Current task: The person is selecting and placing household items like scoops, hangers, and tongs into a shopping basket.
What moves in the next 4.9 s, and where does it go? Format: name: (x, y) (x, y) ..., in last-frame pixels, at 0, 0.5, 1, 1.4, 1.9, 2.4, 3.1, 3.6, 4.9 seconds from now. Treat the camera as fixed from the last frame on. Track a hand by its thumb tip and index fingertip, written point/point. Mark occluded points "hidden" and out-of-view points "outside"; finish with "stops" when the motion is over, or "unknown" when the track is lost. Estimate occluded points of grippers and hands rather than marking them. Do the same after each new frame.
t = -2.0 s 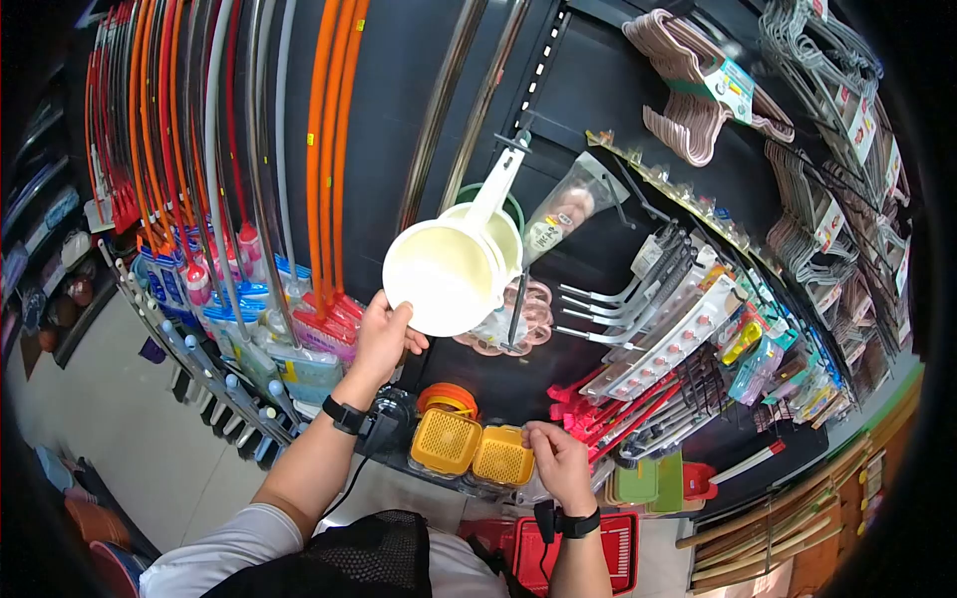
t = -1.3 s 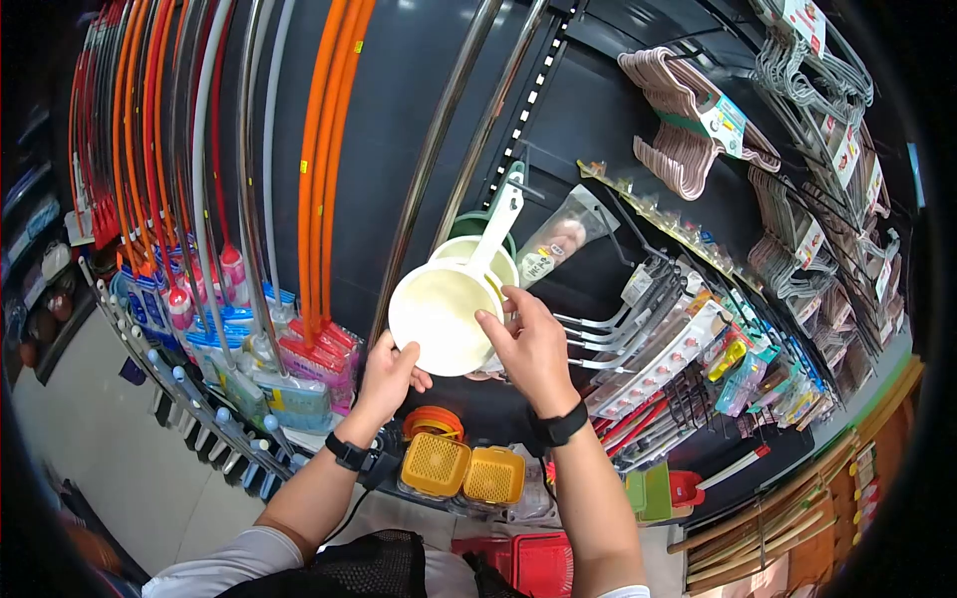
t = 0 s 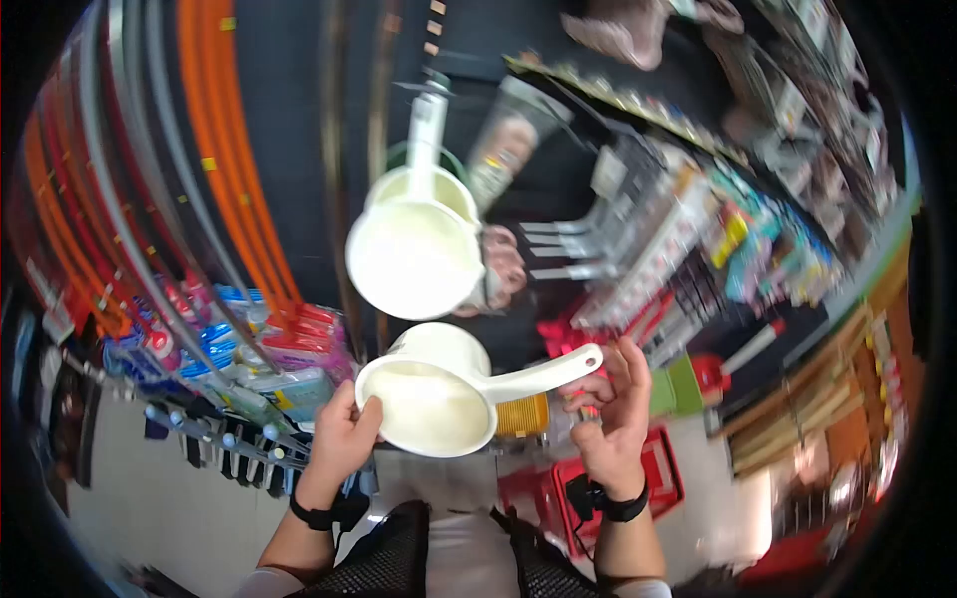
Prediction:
small cream plastic scoop: (438, 395) (571, 493) (635, 501) (627, 494) (611, 509) stops
white plastic scoop with spout: (416, 251) (416, 251) (416, 251) (416, 251) (416, 251) (416, 251) (416, 251) (416, 251) (374, 299)
left hand: (371, 395)/(373, 395) (544, 471)/(540, 462) (546, 488)/(542, 477) (521, 495)/(514, 487) (511, 508)/(504, 499) (517, 509)/(512, 501) (523, 507)/(517, 498) (511, 475)/(507, 470) (363, 341)/(361, 322)
right hand: (564, 420)/(611, 341) (609, 518)/(606, 516) (631, 517)/(619, 523) (622, 506)/(609, 507) (597, 518)/(594, 526) (614, 535)/(623, 534) (603, 536)/(612, 533) (608, 536)/(611, 541) (532, 299)/(546, 255)

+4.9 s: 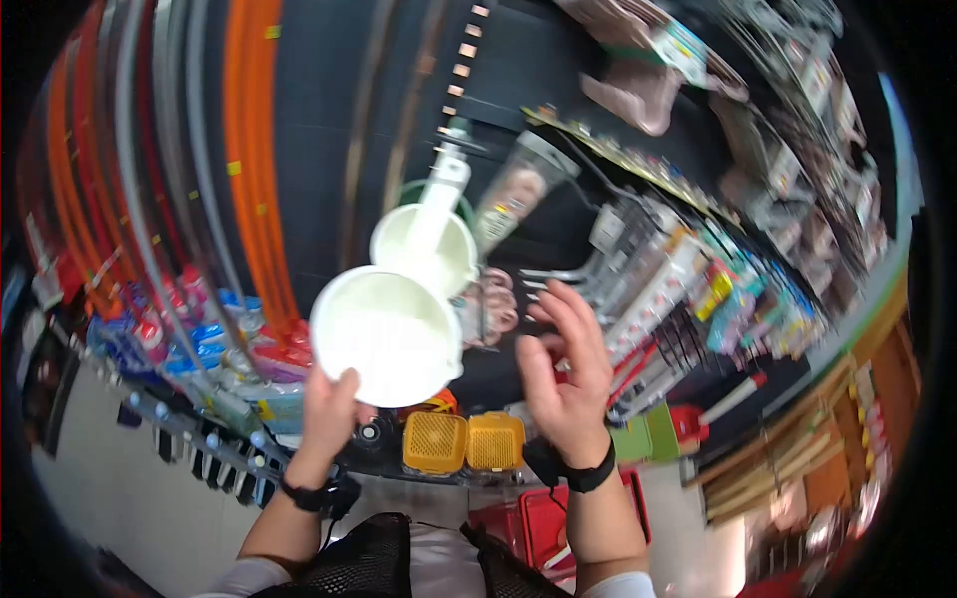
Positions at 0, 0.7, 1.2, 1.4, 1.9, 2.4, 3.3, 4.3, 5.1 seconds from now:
white plastic scoop with spout: (390, 326) (537, 461) (613, 519) (618, 541) (594, 545) (587, 560) (599, 540) stops
white plastic scoop with spout: (420, 248) (420, 248) (420, 248) (420, 248) (420, 248) (420, 248) (440, 257) (436, 422) (614, 524)
left hand: (373, 364)/(372, 346) (455, 431)/(465, 404) (556, 485)/(561, 469) (528, 501)/(530, 490) (519, 516)/(515, 505) (502, 506)/(498, 495) (429, 284)/(424, 276) (368, 406)/(371, 391) (518, 490)/(525, 473)
right hand: (541, 342)/(557, 305) (579, 479)/(606, 446) (598, 554)/(600, 562) (592, 559)/(587, 569) (568, 550)/(563, 563) (545, 567)/(557, 556) (574, 511)/(572, 507) (561, 460)/(607, 406) (596, 558)/(589, 565)

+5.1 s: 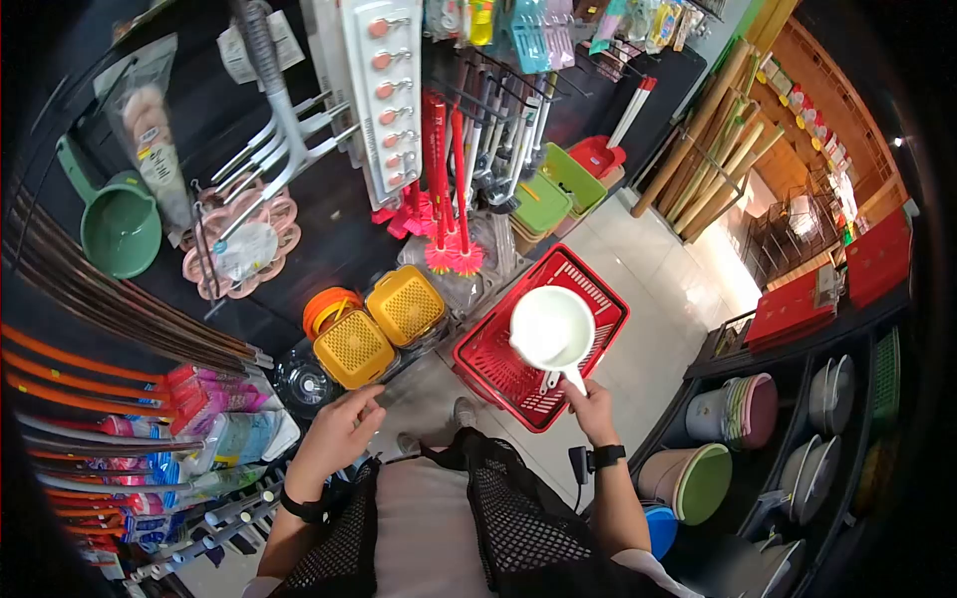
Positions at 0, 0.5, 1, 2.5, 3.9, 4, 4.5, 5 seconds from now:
white plastic scoop with spout: (553, 330) (585, 319) (580, 335) hidden (574, 319) stops
pink flower-shaped clip hanger: (241, 244) (241, 244) (241, 244) (249, 241) (306, 342) (315, 355) (372, 377) (469, 338)
left hand: (380, 409)/(376, 381) (416, 391)/(410, 373) (417, 394)/(410, 379) (204, 280)/(180, 274) (246, 395)/(237, 384) (241, 399)/(237, 387) (277, 381)/(287, 363) (446, 337)/(445, 317)
right hand: (559, 384)/(560, 392) (573, 341)/(571, 351) (555, 354)/(564, 363) (278, 217)/(275, 193) (308, 312)/(311, 294) (323, 316)/(325, 299) (394, 296)/(392, 290) (516, 291)/(513, 248)

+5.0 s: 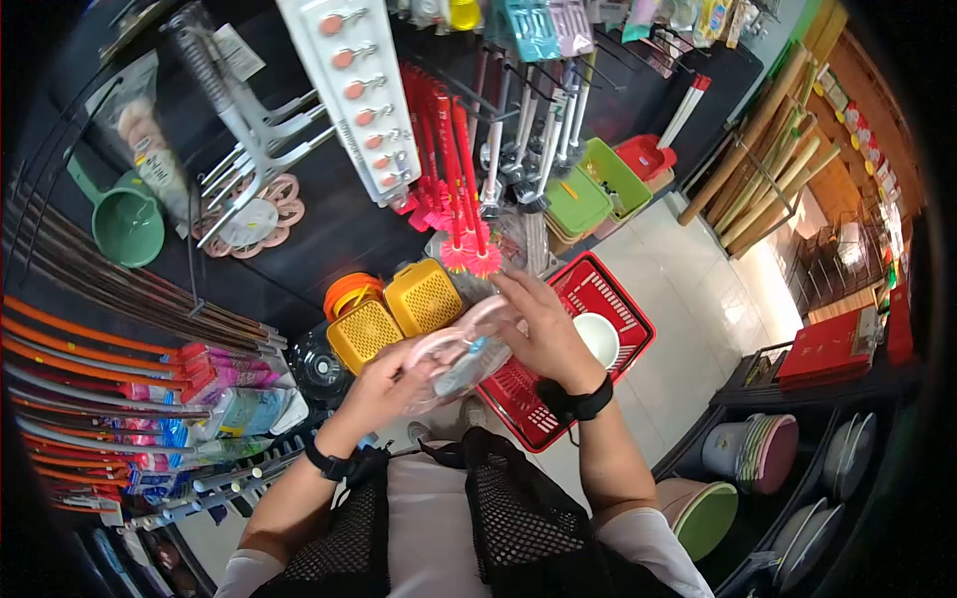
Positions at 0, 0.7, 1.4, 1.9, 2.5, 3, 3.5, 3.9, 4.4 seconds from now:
white plastic scoop with spout: (595, 341) (595, 341) (595, 341) (595, 341) (592, 339) (621, 344) (545, 333) (278, 426) (189, 411)
pink flower-shaped clip hanger: (461, 354) (526, 335) (518, 335) (522, 342) stops
left hand: (416, 360)/(422, 337) (487, 368)/(491, 332) (404, 421)/(401, 402) (410, 414)/(406, 395) (408, 417)/(403, 396) (411, 423)/(405, 404) (373, 402)/(373, 375) (255, 443)/(248, 390) (201, 438)/(190, 414)
right hand: (502, 319)/(502, 269) (559, 313)/(550, 304) (540, 312)/(538, 288) (582, 367)/(593, 365) (573, 371)/(576, 383) (585, 379)/(584, 381) (598, 402)/(599, 393) (346, 489)/(342, 449) (133, 403)/(115, 337)

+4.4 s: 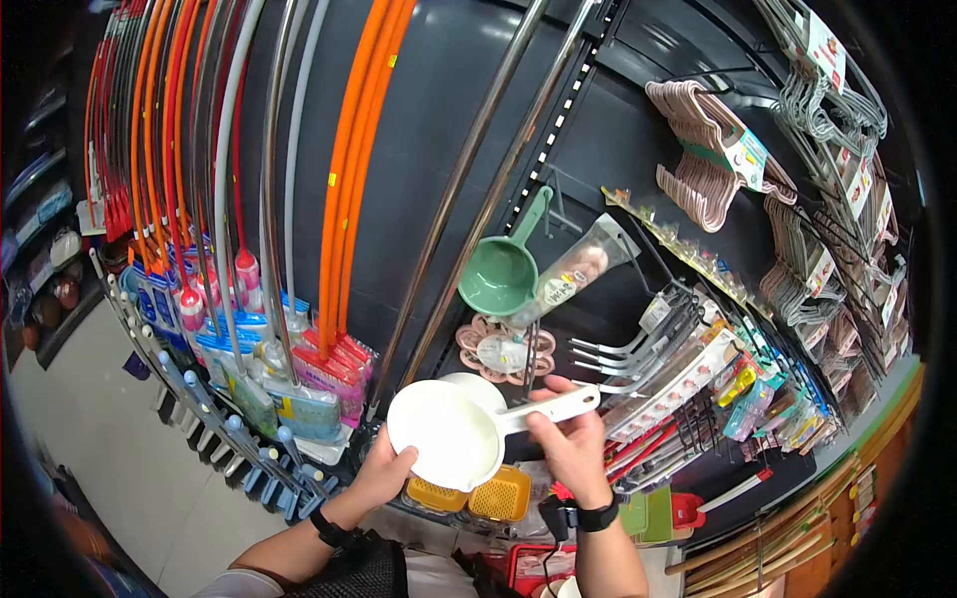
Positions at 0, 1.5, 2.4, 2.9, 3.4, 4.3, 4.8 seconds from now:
white plastic scoop with spout: (570, 591) (570, 591) (570, 591) (570, 591) (570, 591) (587, 593) (613, 576)
white plastic scoop with spout: (453, 431) (503, 295) (496, 291) (502, 307) (491, 287) stops
left hand: (412, 444)/(411, 419) (474, 326)/(478, 331) (471, 311)/(479, 315) (471, 334)/(471, 333) (458, 497)/(458, 495) (468, 549)/(461, 544) (489, 537)/(486, 529)
right hand: (534, 417)/(559, 377) (528, 232)/(527, 240) (534, 248)/(545, 234) (558, 461)/(550, 455) (545, 587)/(537, 587) outside outside

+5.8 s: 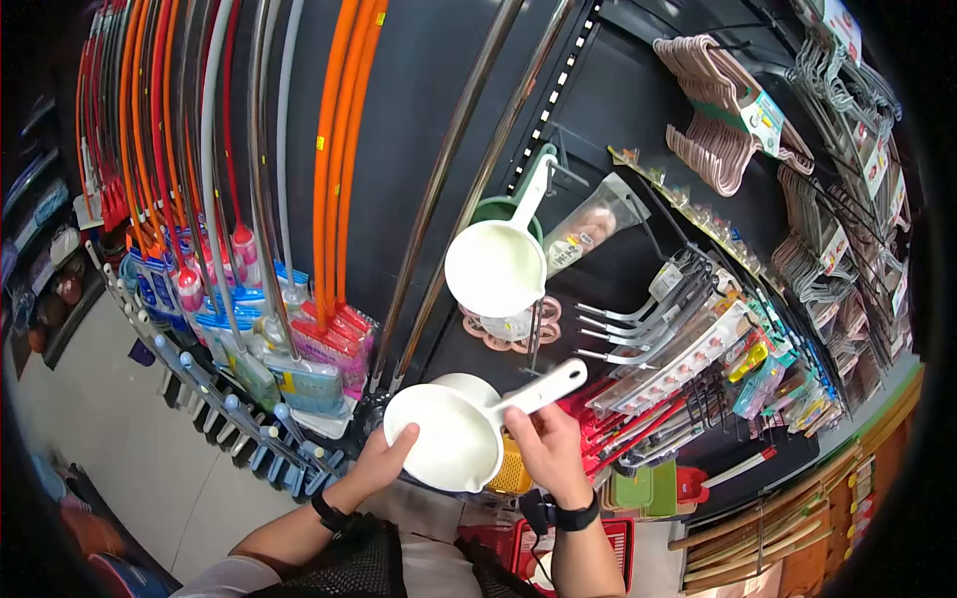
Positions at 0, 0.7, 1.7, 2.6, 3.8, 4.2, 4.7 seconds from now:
small cream plastic scoop: (544, 571) (544, 571) (544, 571) (544, 571) (545, 571) (555, 571) (599, 553)
white plastic scoop with spout: (450, 432) (480, 318) (494, 286) (478, 275) stops
left hand: (415, 425)/(422, 415) (440, 343)/(448, 325) (464, 307)/(470, 299) (447, 476)/(447, 469) (460, 525)/(448, 521) (448, 527)/(436, 522) (490, 515)/(487, 509)
right hand: (512, 419)/(513, 404) (524, 246)/(522, 261) (539, 228)/(547, 213) (541, 560)/(534, 561) (508, 561)/(503, 565) (532, 560)/(519, 564) (590, 580)/(586, 581)

